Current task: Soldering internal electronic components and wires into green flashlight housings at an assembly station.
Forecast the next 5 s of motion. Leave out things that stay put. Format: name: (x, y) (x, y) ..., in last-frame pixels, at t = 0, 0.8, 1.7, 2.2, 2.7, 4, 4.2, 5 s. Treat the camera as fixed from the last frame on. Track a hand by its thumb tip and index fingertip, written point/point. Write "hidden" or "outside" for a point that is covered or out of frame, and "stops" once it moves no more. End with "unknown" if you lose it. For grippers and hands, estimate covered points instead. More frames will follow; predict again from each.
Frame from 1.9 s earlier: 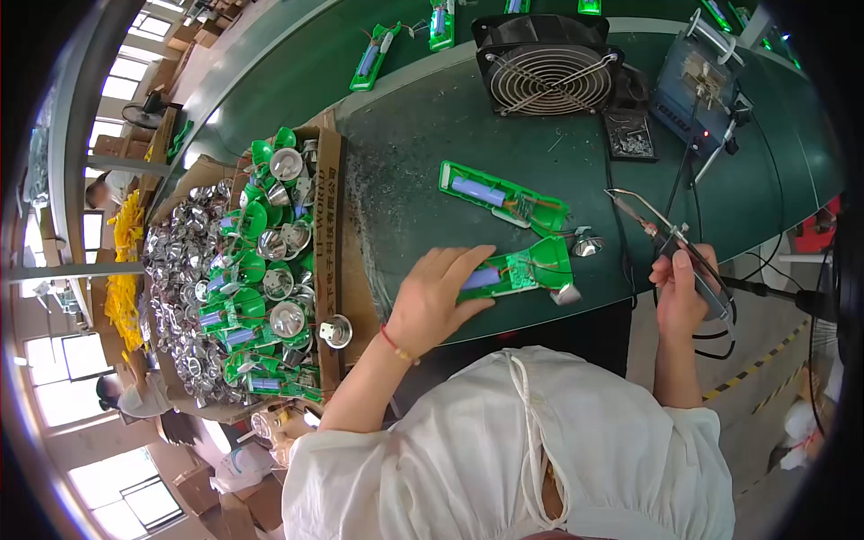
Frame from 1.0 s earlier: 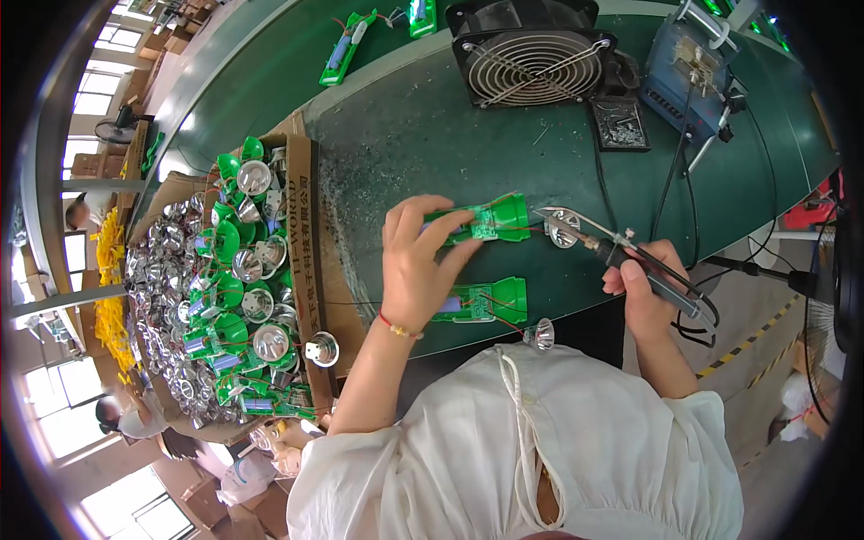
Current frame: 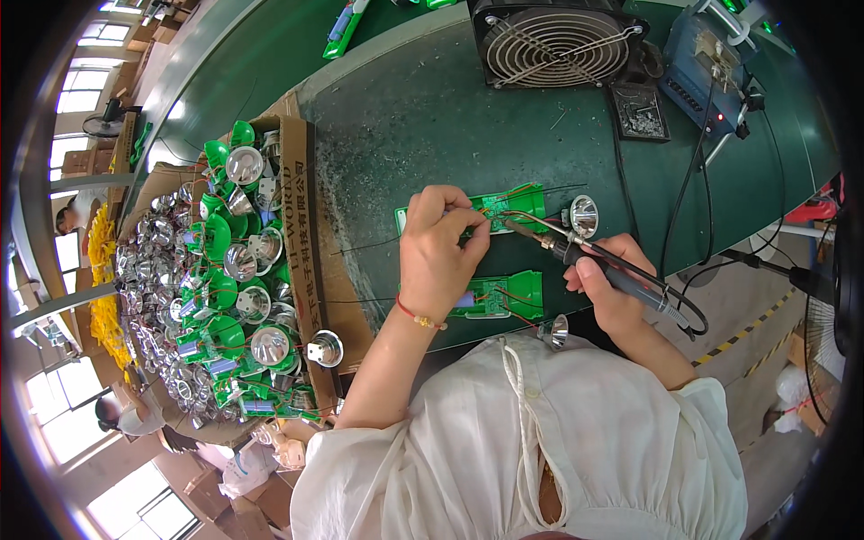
soldering iron with solder feed tube: (594, 262) (607, 265) (605, 269) (601, 267) (605, 266) (660, 249) (649, 238) (633, 279)
green flashlight housing with reflector: (483, 296) (483, 296) (483, 296) (483, 296) (483, 296) (483, 296) (483, 296) (486, 243)
green flashlight housing with reflector: (477, 213) (476, 218) (481, 217) (477, 218) hidden (309, 22) (293, 29) (325, 47)
right hand: (581, 257)/(588, 248) (605, 262)/(609, 253) (598, 266)/(604, 255) (590, 261)/(598, 255) (597, 262)/(602, 254) (646, 237)/(651, 235) (641, 231)/(645, 230) (629, 276)/(634, 265)

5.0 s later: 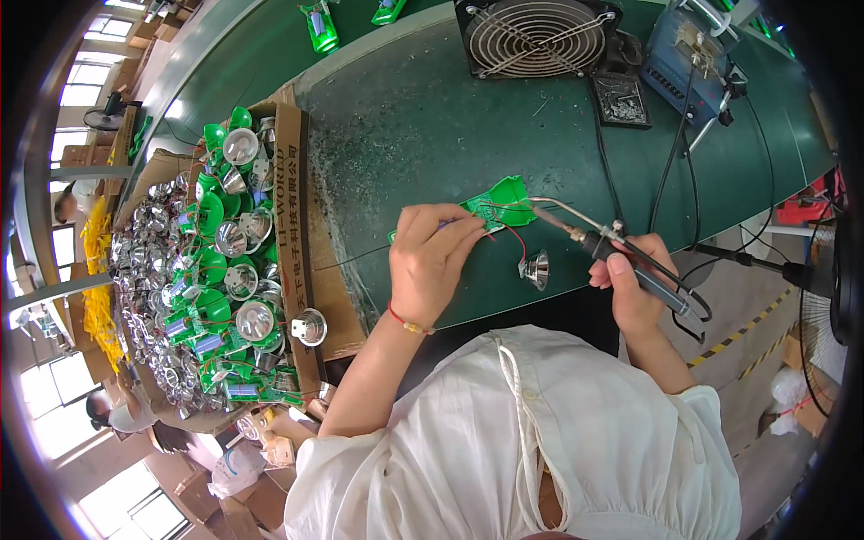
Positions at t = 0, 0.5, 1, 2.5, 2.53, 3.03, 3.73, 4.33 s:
soldering iron with solder feed tube: (617, 256) (582, 257) (580, 258) (595, 257) (594, 257) (589, 261) (602, 259) (630, 237)
green flashlight housing with reflector: (468, 217) (464, 216) (464, 218) (470, 216) (469, 217) (470, 218) (471, 223) (343, 20)
left hand: (471, 230)/(477, 216) (468, 227)/(467, 222) (465, 229)/(467, 226) (472, 229)/(471, 222) (472, 229)/(471, 222) (475, 230)/(475, 226) (476, 233)/(476, 230) (444, 245)/(445, 202)
right hand: (612, 254)/(618, 244) (575, 252)/(582, 245) (571, 252)/(577, 245) (587, 251)/(592, 244) (586, 251)/(592, 245) (580, 253)/(588, 248) (593, 253)/(598, 248) (624, 230)/(627, 227)

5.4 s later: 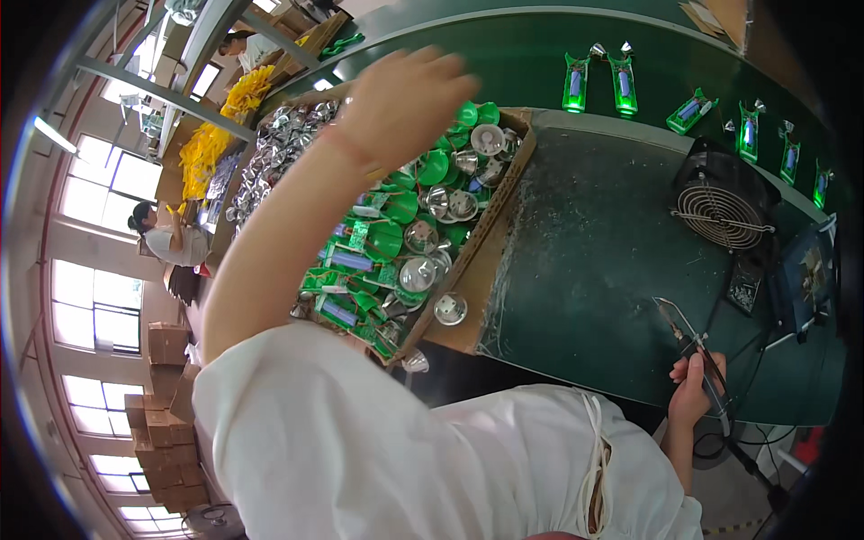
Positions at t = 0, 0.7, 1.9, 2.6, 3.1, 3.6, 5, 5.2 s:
soldering iron with solder feed tube: (695, 354) hidden (714, 397) (675, 373) (673, 366) (689, 379) (680, 374) (677, 374)
green flashlight housing with reflector: hidden (373, 198) (635, 303) (632, 287) (630, 285) (631, 286) (638, 291) (638, 287)
green flashlight housing with reflector: hidden (366, 227) (620, 340) stops
left hand: (444, 106)/(459, 95) (379, 216)/(381, 206) (613, 299)/(637, 271) (620, 292)/(623, 288) stops

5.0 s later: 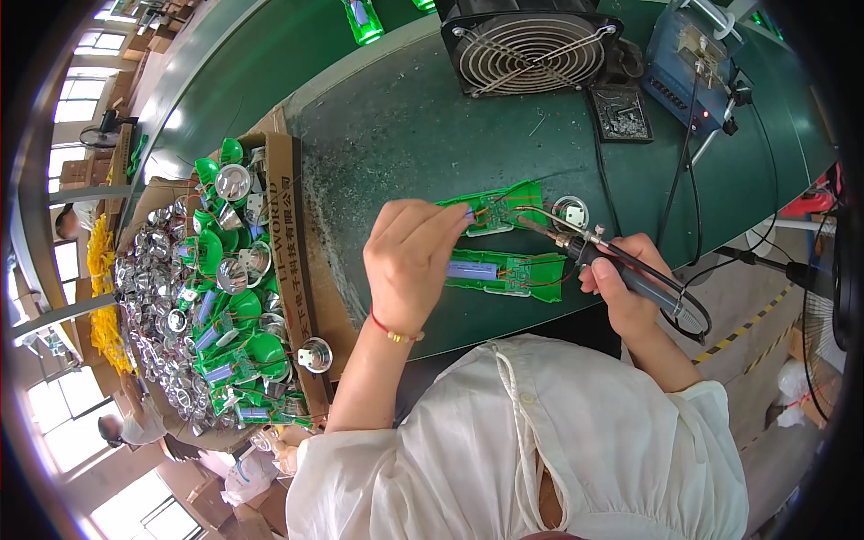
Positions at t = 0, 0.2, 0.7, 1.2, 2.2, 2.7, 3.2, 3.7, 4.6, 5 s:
soldering iron with solder feed tube: (602, 262) (598, 265) (597, 260) (602, 258) (651, 238) (643, 236) (637, 281) (595, 286) (584, 279) (605, 277)
green flashlight housing with reflector: (479, 213) (480, 204) (476, 203) (473, 208) (289, 28) (309, 59) stops
green flashlight housing with reflector: (501, 273) (501, 273) (501, 273) (501, 273) (501, 273) (501, 273) (475, 237) stops
left hand: (458, 220)/(460, 209) (469, 216)/(472, 207) (479, 224)/(479, 219) (478, 222)/(477, 220) (303, 52)/(275, 43) (453, 159)/(452, 116) (450, 260)/(452, 221) (476, 241)/(479, 234) (475, 244)/(474, 243) (473, 241)/(474, 233)
right hand: (596, 257)/(603, 248) (593, 261)/(599, 251) (588, 257)/(595, 248) (594, 257)/(602, 250) (641, 228)/(645, 227) (641, 230)/(644, 225) (632, 277)/(638, 268) (591, 283)/(597, 271) (575, 277)/(583, 266) (600, 278)/(605, 266)

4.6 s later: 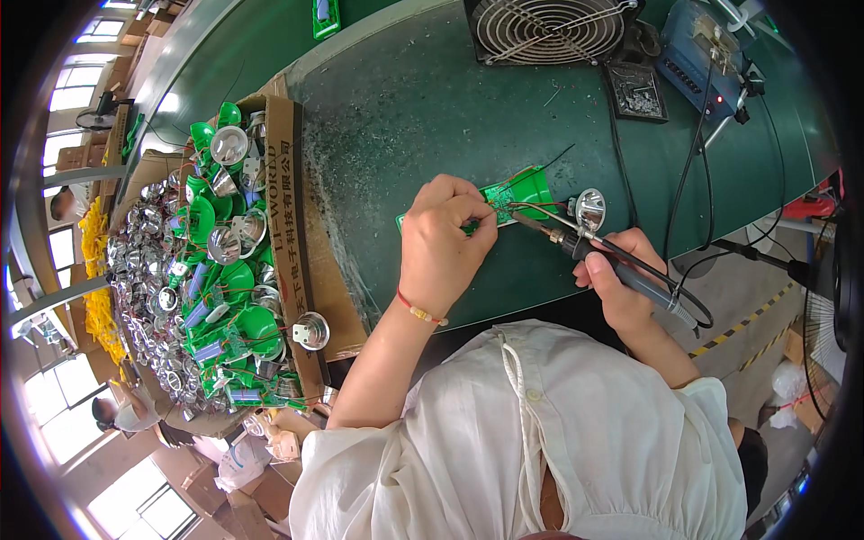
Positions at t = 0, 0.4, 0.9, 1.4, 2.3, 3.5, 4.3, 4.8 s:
soldering iron with solder feed tube: (598, 255) (620, 253) (625, 259) (612, 256) (615, 259) (612, 260) (693, 190) (655, 221)
green flashlight housing with reflector: (482, 205) (483, 206) (486, 206) (485, 210) (485, 205) (486, 210) (469, 198) (305, 18)
left hand: (485, 216)/(484, 214) (483, 212)/(485, 204) (482, 211)/(484, 203) (478, 218)/(479, 199) (485, 233)/(492, 218) (488, 227)/(489, 224) (429, 236)/(434, 185) (326, 27)/(300, 33)
right hand: (590, 253)/(597, 242) (615, 254)/(620, 243) (623, 257)/(625, 245) (611, 253)/(614, 243) (615, 255)/(619, 246) (608, 256)/(613, 249) (680, 179)/(686, 171) (653, 221)/(658, 213)

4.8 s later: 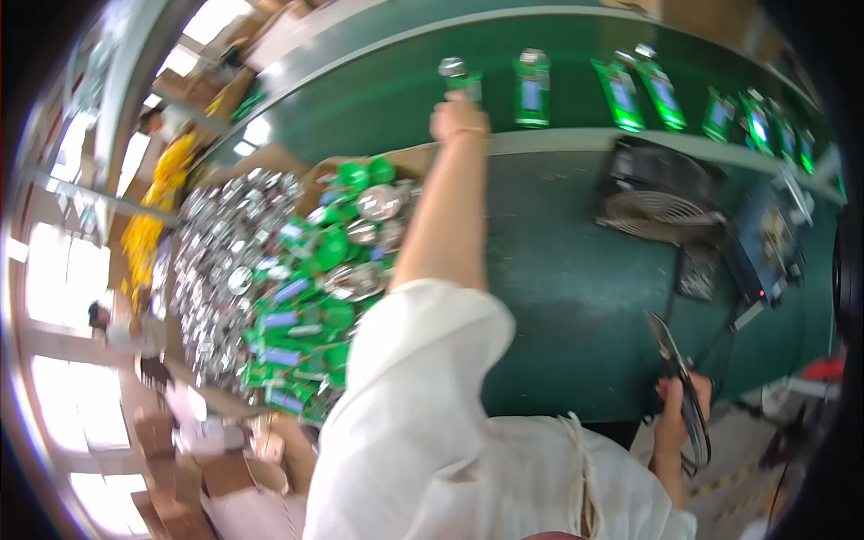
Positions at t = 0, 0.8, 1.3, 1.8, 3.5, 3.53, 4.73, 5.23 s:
soldering iron with solder feed tube: (679, 378) (653, 373) (654, 398) (695, 401) (621, 390) (620, 390) (630, 401) (626, 397)
green flashlight housing with reflector: (463, 90) (483, 91) stops
green flashlight housing with reflector: hidden (311, 313) (311, 300) (538, 320) (557, 322) (557, 323) (564, 327) (557, 322)
green flashlight housing with reflector: hidden (320, 350) (319, 330) (532, 349) (556, 369) stops
left hand: (478, 109)/(454, 102) (324, 340)/(329, 307) (330, 314)/(327, 308) (576, 349)/(578, 345) (557, 326)/(559, 321) (557, 326)/(559, 321) (550, 322)/(556, 313) (555, 333)/(559, 330)
right hand: (677, 378)/(683, 373) (650, 374)/(655, 363) (651, 399)/(655, 391) (693, 399)/(696, 390) (614, 389)/(623, 382) (613, 389)/(623, 382) (628, 398)/(636, 391) (620, 395)/(628, 389)

